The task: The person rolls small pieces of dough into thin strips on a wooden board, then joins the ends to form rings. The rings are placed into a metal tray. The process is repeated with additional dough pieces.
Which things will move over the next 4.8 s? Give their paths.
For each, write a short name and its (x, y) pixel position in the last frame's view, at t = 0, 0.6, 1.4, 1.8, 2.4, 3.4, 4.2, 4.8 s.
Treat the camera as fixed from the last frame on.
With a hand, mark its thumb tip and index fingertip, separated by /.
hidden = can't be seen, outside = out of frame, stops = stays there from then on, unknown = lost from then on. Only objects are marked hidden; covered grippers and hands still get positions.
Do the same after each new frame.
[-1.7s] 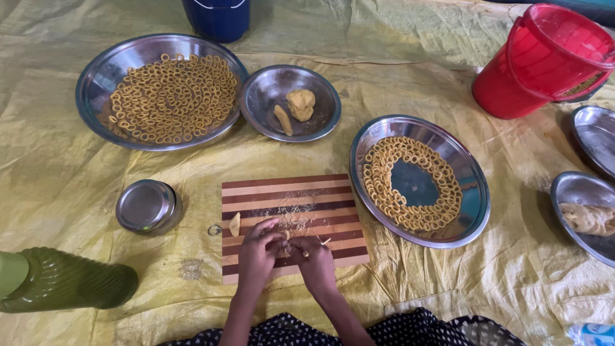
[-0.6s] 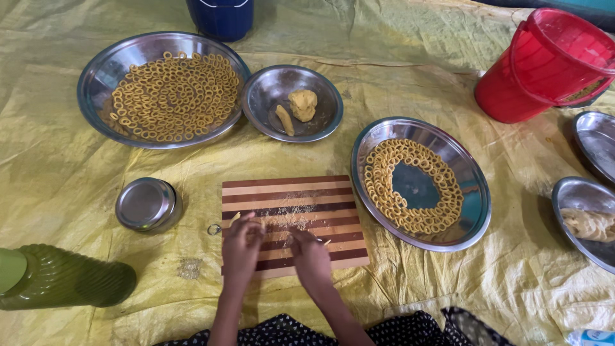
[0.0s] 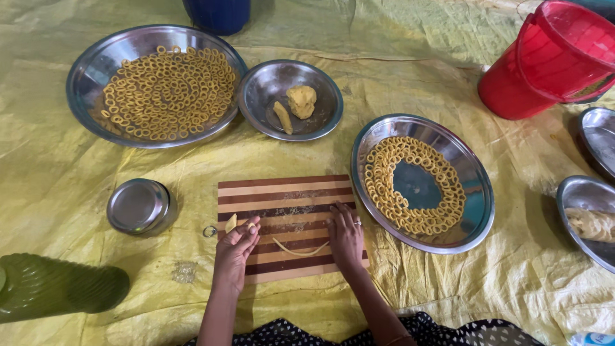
left hand: (255, 230)/(254, 231) (251, 223)/(257, 223) (248, 225)/(250, 225) (243, 221)/(254, 220) (236, 220)/(249, 221) (235, 220)/(246, 224) (231, 219)/(243, 221) (244, 220)/(245, 226)

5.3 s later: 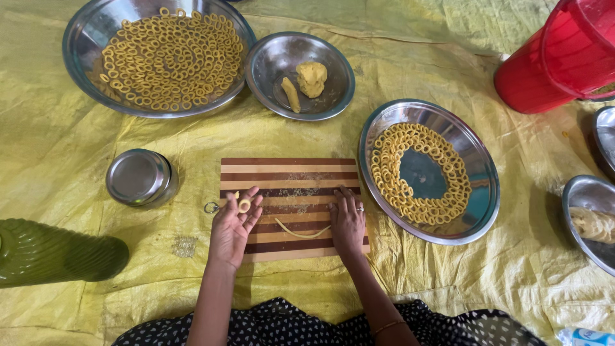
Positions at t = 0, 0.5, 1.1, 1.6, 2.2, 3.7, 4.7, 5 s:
small dough ring: (244, 206) (248, 200) (250, 200) (243, 200) (241, 210) (236, 213) (247, 204) (273, 208)
left hand: (231, 196)/(246, 199) (242, 197)/(248, 198) (246, 198)/(250, 199) (235, 196)/(246, 198) (242, 199)/(244, 200) (221, 194)/(230, 220) (225, 207)/(245, 210) (268, 207)/(277, 208)

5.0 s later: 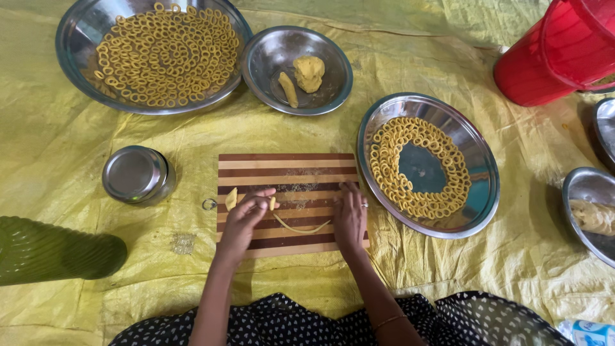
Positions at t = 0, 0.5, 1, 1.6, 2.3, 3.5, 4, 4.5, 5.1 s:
small dough ring: (272, 204) (283, 216) hidden hidden (405, 175) hidden hidden hidden hidden
thin dough strip: (302, 231) (302, 231) (302, 231) (302, 231) (302, 231) (302, 225) (319, 198) (313, 205) (310, 200)
left hand: (267, 202)/(276, 204) (279, 218)/(282, 221) (274, 226)/(283, 228) (265, 204)/(269, 202) (253, 194)/(257, 190) (207, 179)/(217, 201) (262, 194)/(219, 170) (265, 192)/(228, 174) (265, 193)/(232, 177)
right hand: (340, 195)/(344, 183) (300, 227)/(292, 210) (294, 228)/(284, 214) (351, 184)/(342, 181) (423, 186)/(412, 174) (272, 236)/(290, 207) (279, 166)/(296, 147) (269, 196)/(275, 168) (288, 183)/(307, 163)

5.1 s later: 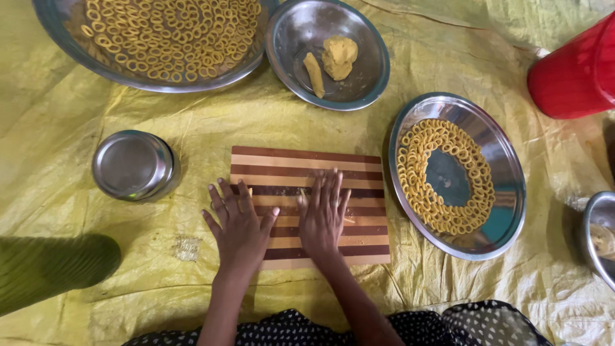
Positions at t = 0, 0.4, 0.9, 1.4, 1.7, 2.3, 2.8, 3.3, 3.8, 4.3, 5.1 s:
thin dough strip: (325, 215) (341, 193) (324, 231) (323, 228) (318, 229) (330, 218) (335, 209) (330, 232) (330, 195) (329, 199) (322, 229)
right hand: (303, 195)/(325, 172) (314, 139)/(333, 117) (296, 235)/(291, 218) (326, 224)/(320, 221) (319, 230)/(311, 230) (297, 187)/(319, 163) (295, 168)/(319, 141) (286, 224)/(307, 196) (288, 143)/(311, 117) (288, 147)/(308, 123) (346, 222)/(365, 194)

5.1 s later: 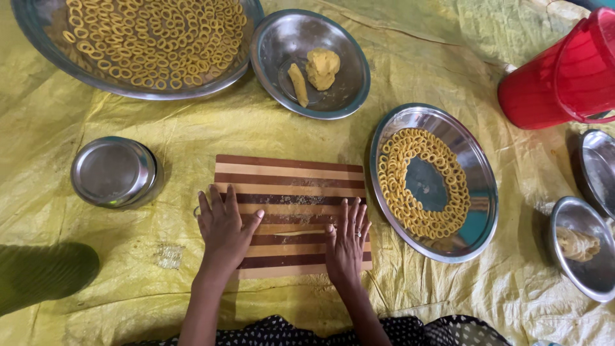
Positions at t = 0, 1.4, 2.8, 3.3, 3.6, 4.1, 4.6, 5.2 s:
thin dough strip: (306, 232) (309, 235) (308, 217) (301, 251) (298, 228) (307, 230) (310, 227) (307, 244)
right hand: (329, 224)/(347, 197) (288, 203)/(306, 176) (263, 170)/(281, 142) (302, 233)/(318, 201) (296, 184)/(311, 158) (296, 208)/(307, 178) (271, 200)/(287, 170) (270, 221)/(285, 189)

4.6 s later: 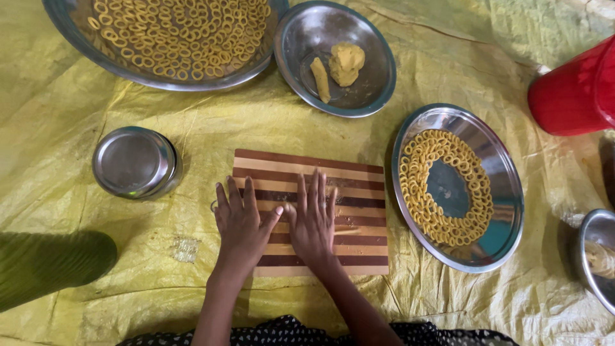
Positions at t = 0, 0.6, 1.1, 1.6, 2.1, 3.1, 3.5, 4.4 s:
thin dough strip: (325, 234) (321, 251) (313, 272) (315, 256) (321, 244) (317, 254) (324, 255) (302, 235)
left hand: (282, 208)/(246, 180) (283, 210)/(249, 178) (304, 258)/(296, 220) (300, 260)/(307, 252) (304, 257)/(307, 257) (314, 257)/(313, 253) (321, 265)/(326, 258) (300, 238)/(303, 225)
right hand: (286, 203)/(304, 174) (284, 225)/(300, 193) (315, 265)/(310, 259) (330, 261)/(329, 255) (333, 255)/(333, 246) (322, 265)/(326, 254) (326, 265)/(331, 254) (311, 270)/(305, 256)

